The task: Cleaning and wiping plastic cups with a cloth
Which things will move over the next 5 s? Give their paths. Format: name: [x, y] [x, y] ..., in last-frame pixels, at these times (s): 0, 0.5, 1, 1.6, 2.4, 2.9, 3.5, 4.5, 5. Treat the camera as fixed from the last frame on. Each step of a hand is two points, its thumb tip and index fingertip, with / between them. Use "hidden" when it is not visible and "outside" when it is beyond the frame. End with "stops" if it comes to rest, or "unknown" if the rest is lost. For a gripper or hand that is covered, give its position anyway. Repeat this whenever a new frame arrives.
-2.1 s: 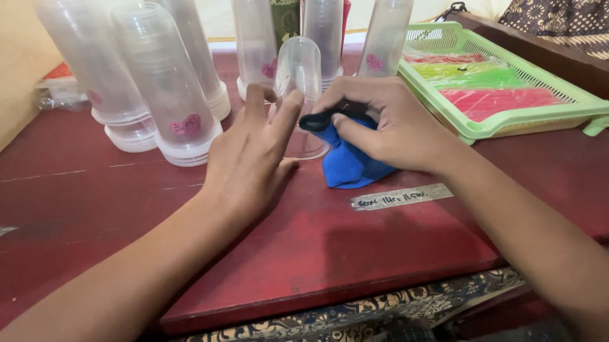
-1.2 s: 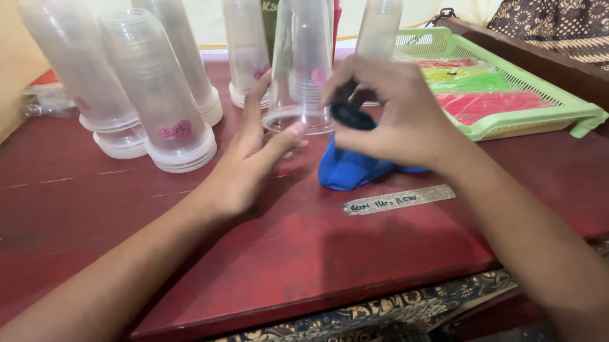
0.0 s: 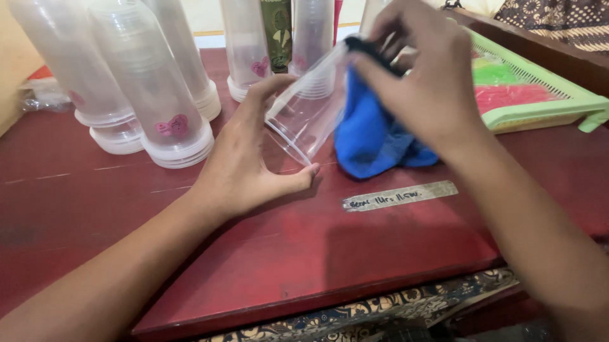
clear plastic cup: [322, 103] [299, 62] [309, 90] [286, 66] [296, 70] [303, 76] [311, 85] [286, 108] [305, 90]
blue cloth with black trim: [369, 128] [350, 159] [372, 125] [334, 118] [335, 135] [364, 121] [330, 148] [332, 129] [315, 155]
left hand: [314, 168]/[292, 81] [308, 141]/[266, 70] [300, 145]/[271, 93] [285, 113]/[255, 86] [290, 128]/[258, 86] [306, 148]/[266, 87] [306, 158]/[275, 82] [296, 158]/[265, 88] [297, 146]/[262, 80]
right hand: [358, 57]/[374, 46] [304, 116]/[310, 111] [347, 52]/[380, 35] [323, 106]/[304, 64] [328, 97]/[346, 69] [367, 52]/[367, 39] [308, 137]/[295, 128] [327, 112]/[297, 74] [303, 145]/[285, 100]

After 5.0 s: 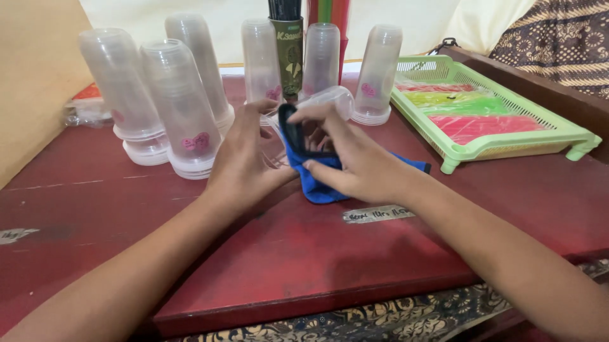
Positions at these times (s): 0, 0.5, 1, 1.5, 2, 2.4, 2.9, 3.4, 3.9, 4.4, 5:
clear plastic cup: [312, 116] [306, 122] [296, 127] [301, 102] [299, 104] [315, 115] [312, 104] [298, 83] [304, 89] [316, 112] [298, 100]
blue cloth with black trim: [319, 171] [370, 143] [322, 163] [323, 167] [332, 150] [370, 141] [322, 161] [329, 171] [328, 174] [328, 169] [331, 178]
left hand: [303, 164]/[276, 106] [311, 163]/[280, 106] [310, 165]/[280, 104] [307, 159]/[270, 105] [305, 156]/[270, 99] [306, 166]/[284, 103] [313, 162]/[277, 109] [307, 143]/[260, 100] [306, 152]/[266, 96] [301, 164]/[281, 96] [306, 151]/[263, 100]
right hand: [308, 162]/[295, 123] [363, 96]/[356, 73] [308, 144]/[290, 122] [304, 153]/[284, 137] [324, 119]/[315, 96] [369, 86]/[354, 67] [312, 144]/[287, 109] [319, 140]/[293, 132] [309, 144]/[291, 129] [313, 135]/[292, 117] [311, 151]/[300, 141]

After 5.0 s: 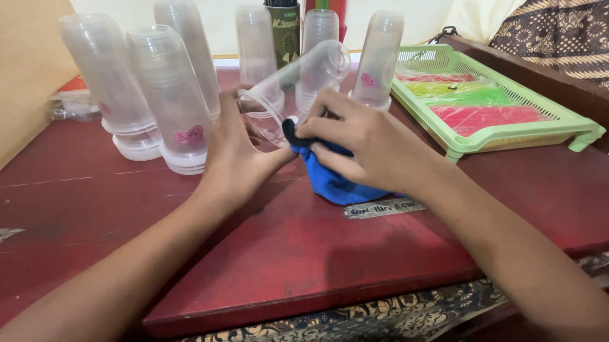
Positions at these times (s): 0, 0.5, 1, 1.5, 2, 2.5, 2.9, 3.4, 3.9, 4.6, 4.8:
clear plastic cup: [295, 90] [311, 85] [311, 114] [306, 125] [317, 111] [294, 106] [296, 105] [294, 96] [308, 106] [294, 94] [300, 96]
blue cloth with black trim: [331, 173] [331, 176] [332, 164] [348, 154] [379, 143] [344, 158] [341, 168] [347, 175] [336, 180] [347, 177] [348, 177]
left hand: [303, 145]/[258, 91] [299, 149]/[268, 78] [280, 158]/[286, 84] [285, 156]/[294, 88] [295, 155]/[299, 96] [308, 151]/[282, 100] [312, 156]/[281, 108] [310, 155]/[260, 82] [311, 171]/[283, 96] [304, 157]/[263, 95] [306, 161]/[264, 94]
right hand: [309, 145]/[298, 134] [315, 140]/[298, 135] [316, 124]/[299, 111] [340, 104]/[317, 90] [371, 84]/[358, 69] [322, 122]/[306, 104] [319, 123]/[294, 116] [319, 135]/[304, 139] [311, 143]/[291, 140] [324, 143]/[300, 139] [329, 145]/[306, 144]

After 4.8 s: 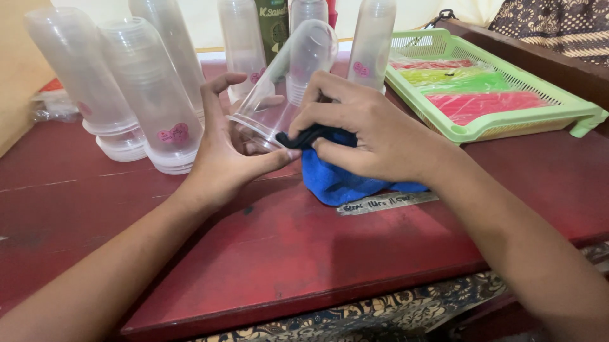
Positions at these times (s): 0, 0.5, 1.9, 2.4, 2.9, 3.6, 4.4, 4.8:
clear plastic cup: [285, 87] [283, 78] [273, 84] [299, 102] [311, 111] [303, 95] [301, 80] [293, 79]
blue cloth with black trim: [338, 173] [338, 175] [331, 175] [312, 173] [381, 128] [379, 135] [374, 127] [370, 130]
left hand: [295, 156]/[247, 87] [258, 110]/[243, 80] [286, 151]/[246, 80] [300, 162]/[274, 89] [283, 166]/[280, 88] [298, 163]/[270, 93] [296, 153]/[264, 89] [289, 150]/[255, 97]
right hand: [317, 139]/[293, 139] [315, 136]/[297, 133] [300, 151]/[278, 133] [292, 144]/[277, 132] [384, 52]/[374, 34] [385, 58]/[364, 47] [376, 44]/[360, 18] [372, 47]/[353, 28]

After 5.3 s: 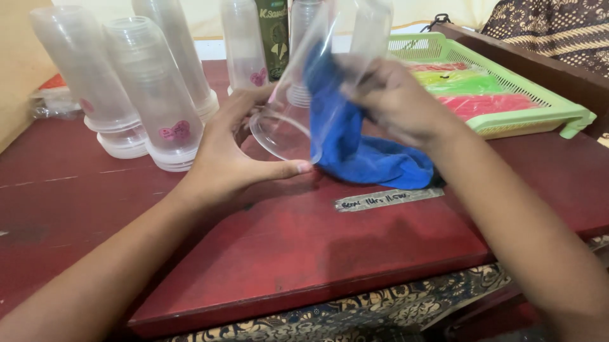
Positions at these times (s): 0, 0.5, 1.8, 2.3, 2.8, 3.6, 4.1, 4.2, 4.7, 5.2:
clear plastic cup: [316, 81] [329, 74] [267, 66] [258, 55] [248, 92] [264, 82] [286, 76] [298, 84] [307, 122] [294, 96]
blue cloth with black trim: [352, 143] [347, 146] [347, 136] [353, 133] [349, 143] [344, 134] [364, 101] [368, 101] [346, 125] [336, 81]
left hand: [307, 169]/[284, 83] [289, 125]/[299, 99] [260, 118]/[243, 107] [264, 109]/[236, 55] [295, 142]/[285, 107] [269, 108]/[264, 80] [264, 109]/[251, 68] [280, 132]/[257, 84] [285, 171]/[291, 115] [279, 152]/[271, 105]
right hand: [343, 94]/[331, 63] [326, 103]/[312, 78] [341, 112]/[324, 60] [339, 82]/[340, 59] [317, 97]/[339, 69] [320, 139]/[289, 78] [354, 64]/[381, 34] [353, 67]/[372, 46] [339, 115]/[335, 88] [381, 81]/[391, 39]

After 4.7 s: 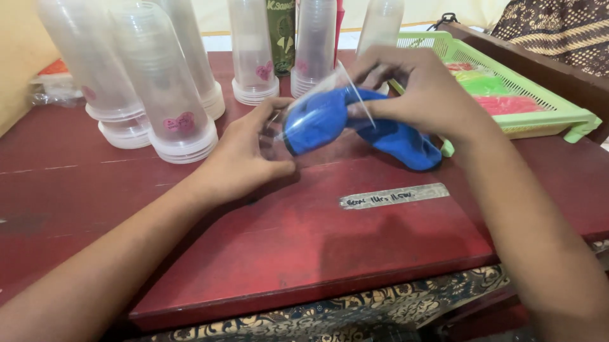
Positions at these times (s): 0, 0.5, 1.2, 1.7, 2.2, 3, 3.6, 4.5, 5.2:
clear plastic cup: [316, 118] [304, 91] [321, 114] [320, 118] [301, 105] [320, 114] [313, 105] [322, 114] [303, 130]
blue cloth with black trim: [357, 122] [347, 76] [328, 113] [315, 122] [297, 113] [293, 129] [285, 124] [291, 131] [274, 145]
left hand: [292, 167]/[299, 109] [287, 147]/[280, 99] [308, 162]/[297, 101] [308, 158]/[299, 101] [294, 146]/[280, 91] [307, 157]/[294, 93] [307, 152]/[291, 95] [289, 127]/[294, 80] [291, 165]/[290, 133]
right hand: [349, 111]/[347, 83] [392, 78]/[405, 35] [359, 98]/[382, 55] [335, 118]/[356, 51] [398, 45]/[326, 85] [375, 72]/[309, 120] [372, 109]/[309, 131] [386, 69]/[310, 100] [327, 143]/[289, 154]

